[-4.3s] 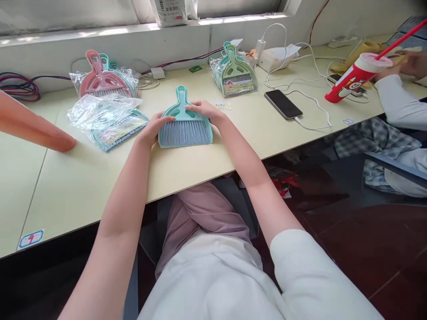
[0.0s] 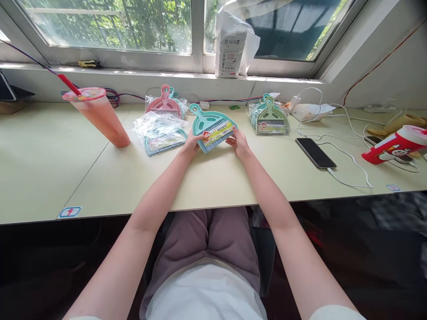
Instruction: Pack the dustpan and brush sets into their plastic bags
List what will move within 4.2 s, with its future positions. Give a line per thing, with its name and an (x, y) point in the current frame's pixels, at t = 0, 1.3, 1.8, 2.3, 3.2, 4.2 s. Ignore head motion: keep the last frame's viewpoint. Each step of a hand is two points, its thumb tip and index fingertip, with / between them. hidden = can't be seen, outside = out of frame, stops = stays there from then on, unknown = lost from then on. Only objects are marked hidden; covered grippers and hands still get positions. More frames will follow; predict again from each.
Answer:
teal dustpan and brush set: (213, 128) (214, 135) stops
left hand: (209, 137)/(206, 125) (240, 210)/(244, 209) (228, 206)/(227, 203) (210, 204)/(207, 201) outside unknown
right hand: (230, 125)/(230, 130) (226, 134)/(227, 133) (227, 135)/(227, 133) (227, 135)/(227, 134) (229, 136)/(228, 133) (226, 137)/(228, 134)

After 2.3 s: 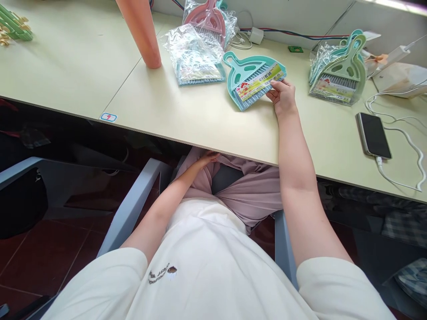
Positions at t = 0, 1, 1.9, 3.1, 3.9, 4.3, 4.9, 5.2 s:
teal dustpan and brush set: (255, 79) (257, 76) (254, 79) (251, 71) (250, 70) (254, 68) (256, 73) (250, 80)
left hand: (222, 155)/(221, 152) (222, 281)/(237, 303) unknown
right hand: (271, 81)/(272, 79) (273, 83)/(273, 77) (269, 82)/(272, 80) (268, 80)/(270, 77) (267, 73)/(268, 73) (259, 79)/(269, 76) (262, 83)/(272, 78) (258, 86)/(266, 80)

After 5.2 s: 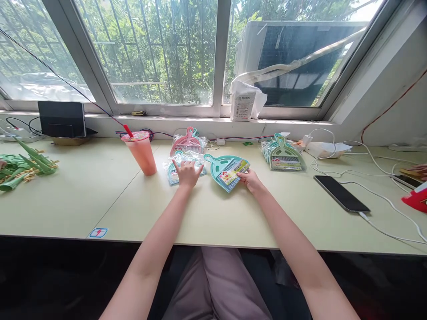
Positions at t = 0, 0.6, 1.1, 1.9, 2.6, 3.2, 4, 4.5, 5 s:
teal dustpan and brush set: (228, 171) (226, 173) (222, 172) (224, 165) (225, 166) (225, 166) (234, 155) (229, 157) (231, 157)
clear plastic bag: (185, 162) (185, 162) (197, 148) (193, 147) (204, 146) (215, 153) (233, 150) stops
colorful paper label card: (234, 172) (233, 175) (228, 175) (230, 168) (229, 169) (229, 169) (238, 164) (232, 166) (234, 167)
left hand: (200, 166)/(197, 161) (188, 168)/(192, 165) (199, 163)/(205, 161) (191, 156)/(178, 153) (206, 162)/(204, 151) (220, 173)/(226, 160) (226, 170)/(225, 167) (227, 176)/(218, 169) (228, 177)/(219, 170)
right hand: (235, 174)/(239, 169) (235, 175)/(238, 169) (230, 174)/(232, 168) (232, 170)/(236, 165) (231, 169)/(236, 163) (228, 170)/(232, 165) (238, 165)/(243, 164) (238, 166)/(239, 165) (244, 162)/(239, 163)

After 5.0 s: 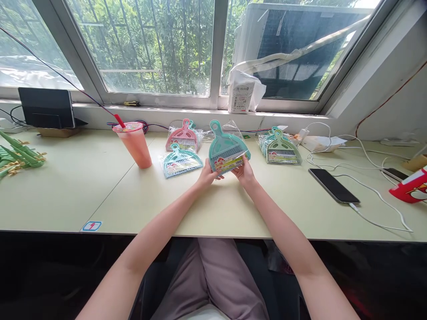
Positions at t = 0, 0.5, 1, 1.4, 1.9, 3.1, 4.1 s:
teal dustpan and brush set: (228, 149) (234, 148) (225, 152) (222, 151) (222, 153) (221, 158) (227, 156)
clear plastic bag: (228, 145) (234, 146) (225, 150) (222, 150) (222, 153) (221, 158) (227, 156)
left hand: (224, 169)/(215, 163) (227, 168)/(226, 166) (217, 164)/(211, 159) (221, 164)/(210, 157) (218, 162)/(211, 158) (213, 167)/(213, 164) (227, 169)/(208, 148)
right hand: (241, 155)/(236, 156) (239, 158)/(242, 153) (233, 160)/(234, 157) (226, 163)/(230, 159) (226, 164)/(230, 160) (243, 153)/(243, 155) (245, 156)/(243, 155)

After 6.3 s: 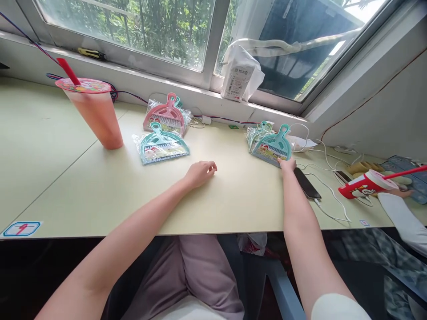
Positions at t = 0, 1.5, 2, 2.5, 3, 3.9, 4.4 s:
teal dustpan and brush set: (162, 146) (162, 146) (162, 146) (162, 146) (163, 149) (198, 160) (205, 152)
clear plastic bag: (160, 146) (160, 146) (160, 146) (160, 146) (161, 149) (198, 160) (205, 151)
left hand: (213, 170)/(216, 172) (214, 171)/(215, 173) (204, 154)/(207, 154) (199, 149)/(201, 148) (194, 143)/(197, 143) (179, 140)/(182, 139) (192, 145)/(189, 145)

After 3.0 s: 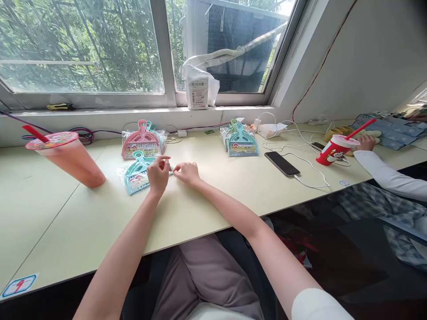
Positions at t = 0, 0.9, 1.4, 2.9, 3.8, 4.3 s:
teal dustpan and brush set: (140, 174) (174, 174) (178, 165) (180, 157) (184, 155) (195, 151)
clear plastic bag: (138, 174) (174, 174) (179, 165) (178, 157) (179, 156) (118, 148)
left hand: (167, 161)/(171, 159) (154, 161)/(157, 160) (168, 162)/(167, 162) (159, 154)/(168, 156) (160, 158)/(167, 160) (128, 161)/(146, 161)
right hand: (175, 170)/(174, 173) (196, 165)/(195, 167) (202, 157)/(201, 158) (190, 161)/(197, 156) (191, 162)/(196, 158) (201, 158)/(204, 155)

